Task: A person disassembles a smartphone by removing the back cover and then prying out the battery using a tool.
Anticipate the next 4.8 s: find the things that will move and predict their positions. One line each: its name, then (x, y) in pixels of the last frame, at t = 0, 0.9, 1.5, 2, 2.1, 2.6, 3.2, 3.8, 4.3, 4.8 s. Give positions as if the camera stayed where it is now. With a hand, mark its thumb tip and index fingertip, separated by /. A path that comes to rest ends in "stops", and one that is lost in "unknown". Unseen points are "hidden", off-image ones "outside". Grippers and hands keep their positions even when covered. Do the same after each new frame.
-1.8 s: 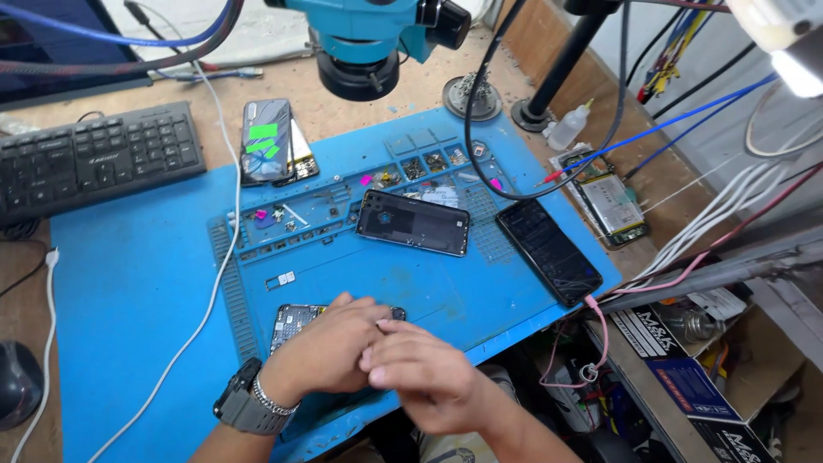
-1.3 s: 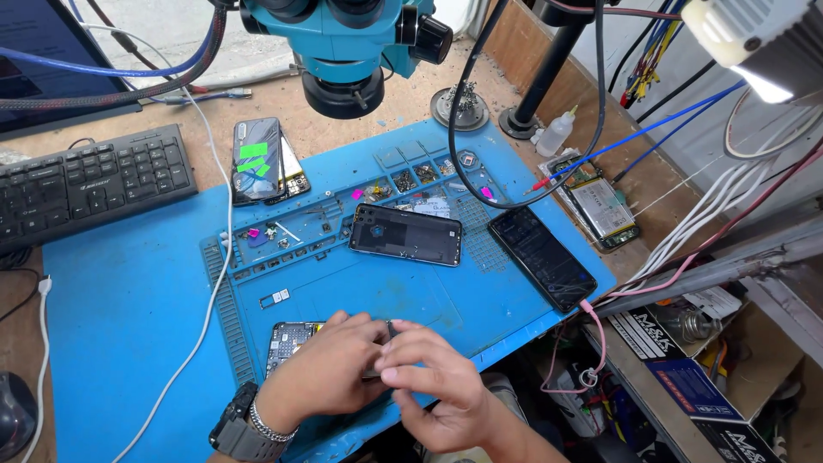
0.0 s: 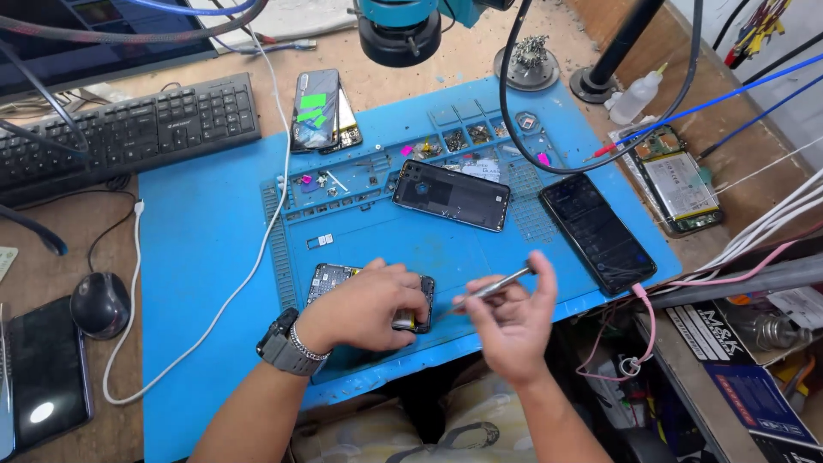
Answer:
silver precision screwdriver: (495, 286) (499, 267) (499, 270) (507, 280) (506, 289) (503, 314) (494, 321) (477, 309) (472, 316) (492, 275)
left hand: (412, 341)/(415, 327) (423, 234)/(423, 237) (422, 333)/(428, 272) (413, 343)/(427, 278) (413, 344)/(427, 278) (408, 348)/(422, 283) (411, 350)/(425, 287) (415, 346)/(427, 288) stops
right hand: (471, 300)/(534, 252) (481, 276)/(529, 228) (481, 279)/(543, 235) (492, 286)/(558, 252) (487, 296)/(559, 266) (483, 309)/(572, 306) (477, 314)/(544, 337) (458, 309)/(502, 314) (458, 312)/(505, 326) (471, 284)/(538, 252)

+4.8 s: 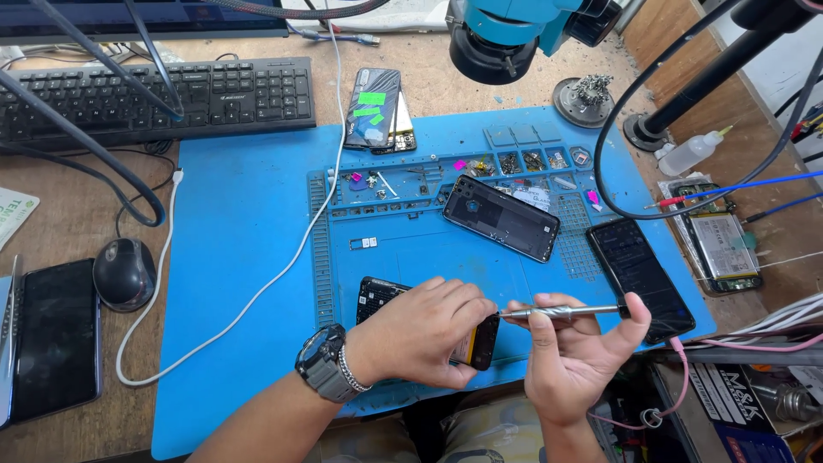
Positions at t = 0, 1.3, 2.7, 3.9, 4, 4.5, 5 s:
opened smartphone with exposed battery: (428, 324) (419, 317) (415, 322) (437, 318) (443, 320) (457, 340) (459, 324)
silver precision screwdriver: (563, 311) (561, 289) (550, 289) (504, 278) (507, 285) stops
left hand: (471, 372)/(490, 315) (465, 328)/(462, 321) (443, 369)/(451, 301) (466, 361)/(473, 292) (472, 363)/(477, 294) (461, 312)/(482, 306) (403, 222)/(433, 254)
right hand: (537, 316)/(619, 297) (550, 292)/(620, 263) (542, 294)/(604, 257) (512, 319)/(509, 291) (504, 356)/(509, 298) (484, 392)/(500, 302) (492, 375)/(507, 291)

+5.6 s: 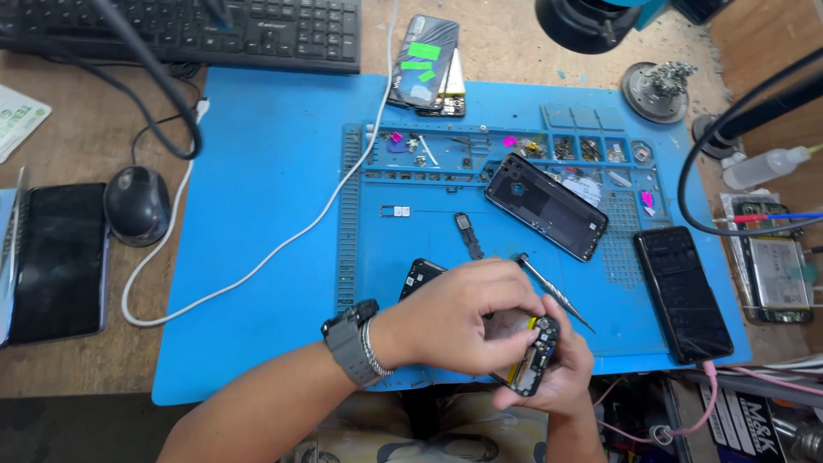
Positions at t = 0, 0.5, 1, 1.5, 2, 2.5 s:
opened smartphone with exposed battery: (478, 328) (474, 331) (473, 330) (475, 328) (473, 331) (423, 309)
left hand: (526, 327)/(540, 321) (529, 349)/(527, 342) (530, 337)/(540, 331) (529, 337)/(541, 326) (515, 322)/(504, 306) (480, 308)/(458, 294)
right hand: (504, 400)/(550, 299) (491, 415)/(542, 313) (488, 394)/(536, 312) (490, 399)/(536, 307) (494, 394)/(521, 301) (548, 316)/(554, 291)

